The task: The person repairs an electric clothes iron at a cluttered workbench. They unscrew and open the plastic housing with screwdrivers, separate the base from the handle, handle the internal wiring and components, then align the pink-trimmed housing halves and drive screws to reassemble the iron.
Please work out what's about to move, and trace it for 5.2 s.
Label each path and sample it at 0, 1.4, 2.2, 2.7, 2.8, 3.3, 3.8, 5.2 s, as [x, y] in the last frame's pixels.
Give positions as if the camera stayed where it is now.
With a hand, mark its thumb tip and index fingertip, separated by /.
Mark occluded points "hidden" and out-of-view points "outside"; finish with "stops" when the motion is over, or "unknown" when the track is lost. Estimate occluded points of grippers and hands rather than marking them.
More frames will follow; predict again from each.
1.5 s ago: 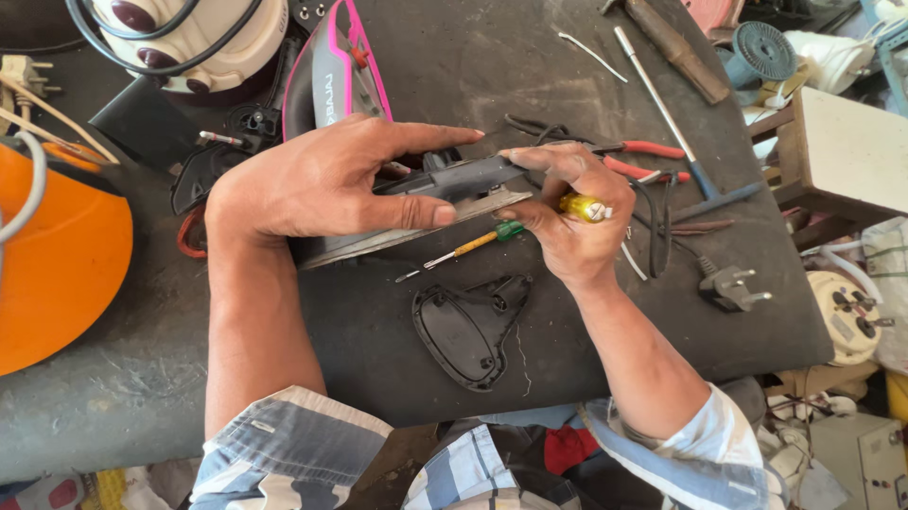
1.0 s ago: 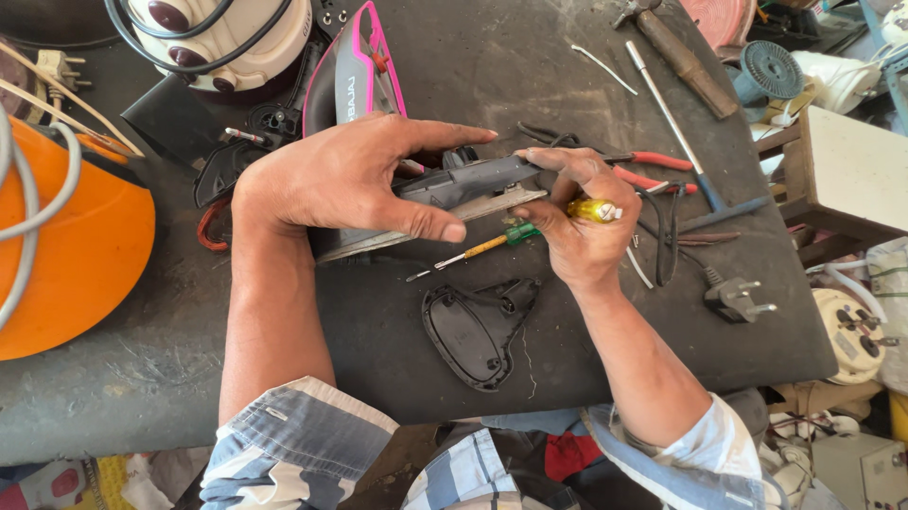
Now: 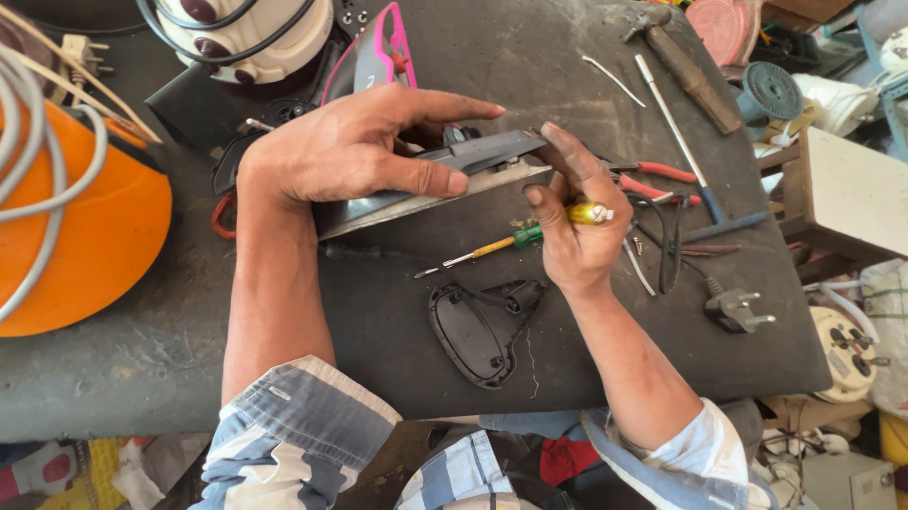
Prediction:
black iron base with soleplate: [440, 167] [443, 155] [429, 156] [447, 180] [443, 187] [408, 190] [332, 187] [352, 201]
yellow-handled screwdriver: [585, 214] [580, 185] [580, 193] [579, 222] [579, 229] [613, 235] [632, 207] [567, 273]
left hand: [459, 200]/[487, 114] [460, 187]/[492, 98] [449, 198]/[483, 97] [484, 224]/[490, 137] [480, 225]/[495, 150] [441, 242]/[465, 166] [378, 247]/[416, 161] [384, 265]/[422, 184]
right hand: [523, 192]/[555, 129] [532, 165]/[547, 132] [518, 184]/[544, 140] [512, 223]/[540, 174] [509, 236]/[539, 177] [597, 222]/[571, 178] [591, 198]/[638, 175] [473, 263]/[517, 228]

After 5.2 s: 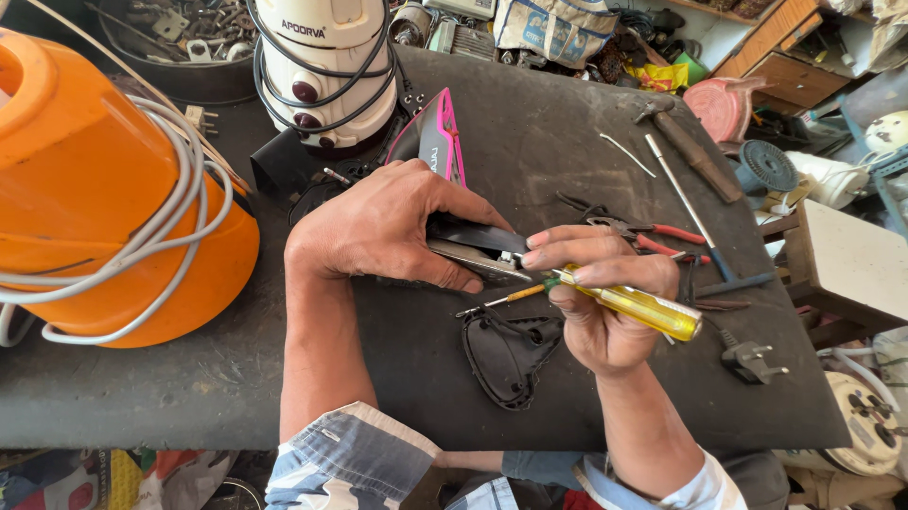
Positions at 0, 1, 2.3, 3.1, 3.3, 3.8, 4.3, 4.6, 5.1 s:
black iron base with soleplate: [451, 244] [484, 261] [406, 257] [315, 236] [312, 232] [333, 236] [516, 246] [547, 258] [545, 248]
yellow-handled screwdriver: [624, 300] [651, 319] [505, 307] [408, 290] [403, 291] [429, 296] [614, 277] [639, 280] [640, 273]
left hand: [475, 292]/[503, 233] [503, 306]/[523, 248] [403, 310]/[460, 246] [298, 289]/[351, 179] [291, 288]/[346, 174] [326, 288]/[379, 162] [527, 285]/[584, 188] [553, 298]/[604, 201] [540, 286]/[597, 193]
right hand: [551, 292]/[585, 266] [589, 306]/[621, 284] [441, 314]/[480, 258] [337, 285]/[354, 227] [331, 282]/[347, 224] [362, 283]/[384, 228] [557, 273]/[596, 235] [585, 281]/[616, 249] [588, 275]/[619, 241]

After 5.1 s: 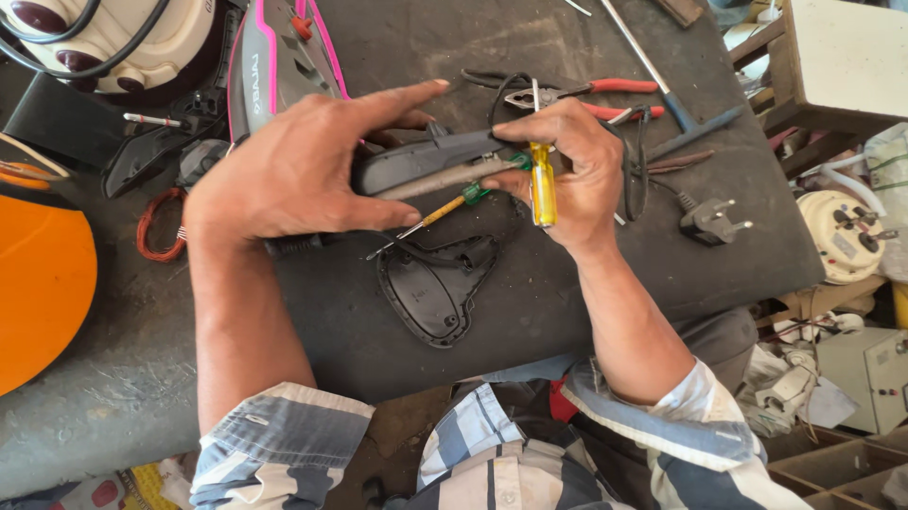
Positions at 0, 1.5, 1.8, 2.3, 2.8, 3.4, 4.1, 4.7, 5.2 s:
black iron base with soleplate: [404, 167] [371, 169] [370, 180] [393, 195] [408, 218] [356, 227] [354, 194] [350, 192] [345, 193]
yellow-handled screwdriver: [541, 167] [539, 152] [538, 157] [540, 163] [534, 174] [575, 153] [569, 121] [558, 129] [620, 27]
left hand: [405, 222]/[442, 72] [295, 71]/[293, 7] [300, 74]/[296, 7] [350, 101]/[356, 31] [454, 221]/[472, 82] [452, 252]/[476, 125] [449, 249]/[494, 117] stops
right hand: [480, 184]/[504, 130] [483, 162]/[501, 115] [490, 168]/[504, 123] [492, 180]/[510, 129] [496, 191]/[515, 151] [551, 155]/[553, 136] [581, 118]/[567, 114] [576, 125]/[554, 118] [585, 51]/[583, 54]

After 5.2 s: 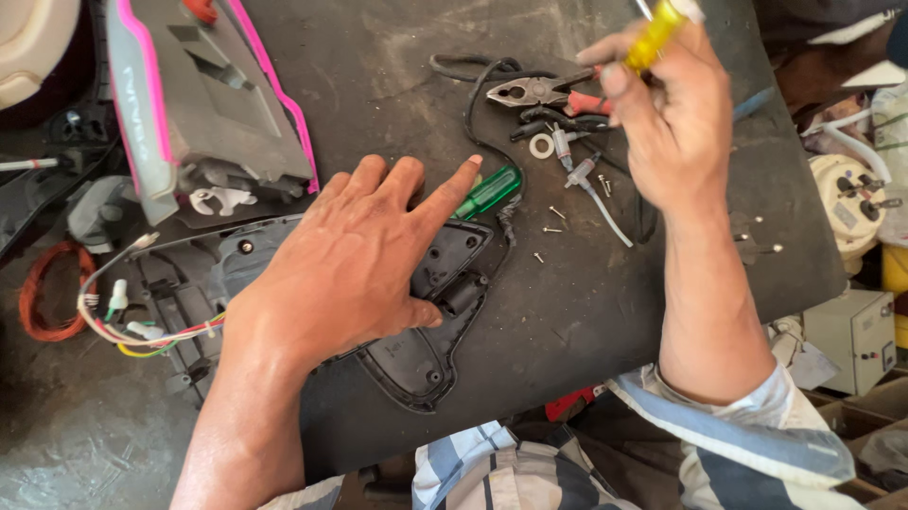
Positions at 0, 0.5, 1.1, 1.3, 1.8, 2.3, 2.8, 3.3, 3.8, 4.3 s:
black iron base with soleplate: [277, 269] [267, 278] [265, 279] [263, 280] [268, 279] [266, 280] [278, 269] [277, 264] [257, 267] [251, 261]
yellow-handled screwdriver: [654, 34] [555, 208] [543, 221] [547, 242] [511, 240] [615, 155] [598, 135] [532, 160] [526, 148] [526, 148]
left hand: [425, 320]/[467, 153] [427, 319]/[440, 164] [432, 316]/[444, 167] [432, 312]/[446, 166] [432, 315]/[434, 197] [436, 309]/[433, 194] [439, 303]/[438, 189] [436, 302]/[445, 192] [421, 285]/[426, 168] [428, 264]/[426, 136]
right hand: [599, 63]/[593, 58] [503, 244]/[539, 184] [500, 257]/[518, 224] [511, 266]/[522, 245] [472, 266]/[485, 236] [567, 183]/[592, 145] [550, 149]/[573, 116] [530, 182]/[526, 131] [503, 309]/[465, 272] [502, 342]/[474, 305]

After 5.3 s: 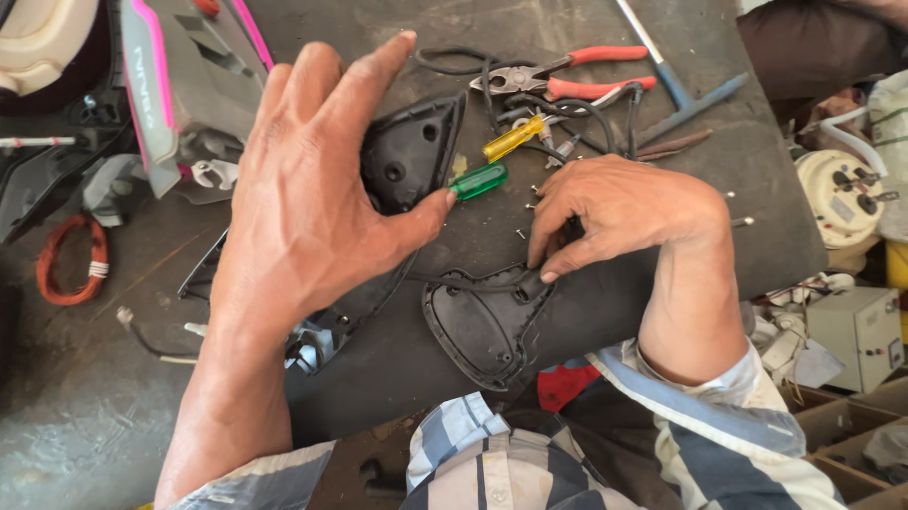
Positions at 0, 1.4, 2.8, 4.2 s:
black iron base with soleplate: [369, 213] [367, 282] [361, 284] [314, 284]
black power cord with plug: [617, 127] [592, 118] [637, 131] [637, 131]
left hand: [435, 203]/[401, 31] [444, 219]/[428, 114] [439, 232]/[412, 106] [337, 197]/[311, 151]
right hand: [551, 281]/[540, 262] [561, 107]/[558, 93] [486, 142]/[473, 118] [482, 136]/[473, 117]

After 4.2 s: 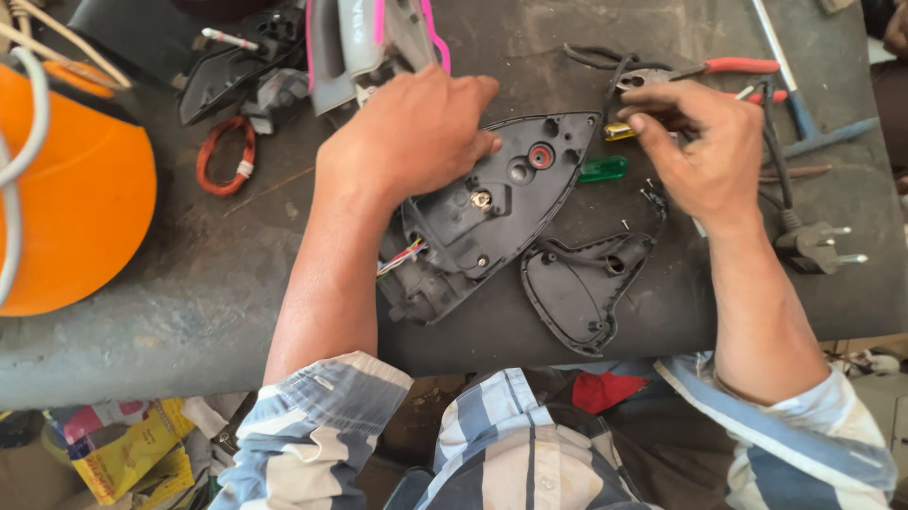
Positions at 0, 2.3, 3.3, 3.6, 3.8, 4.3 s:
black iron base with soleplate: [475, 213] [501, 236] [550, 250] [545, 245] [548, 250] [554, 256]
pink-trimmed grey iron housing: [372, 45] [379, 81] [370, 57] stops
left hand: [497, 142]/[482, 96] [367, 73]/[394, 65] [546, 162]/[565, 98] [543, 152]/[562, 90] [542, 149]/[553, 95] [538, 164]/[546, 103]
right hand: [640, 114]/[636, 95] [534, 303]/[527, 318] [638, 325]/[640, 306] [597, 376]/[631, 302] [622, 340]/[635, 292] [645, 328]/[663, 269]

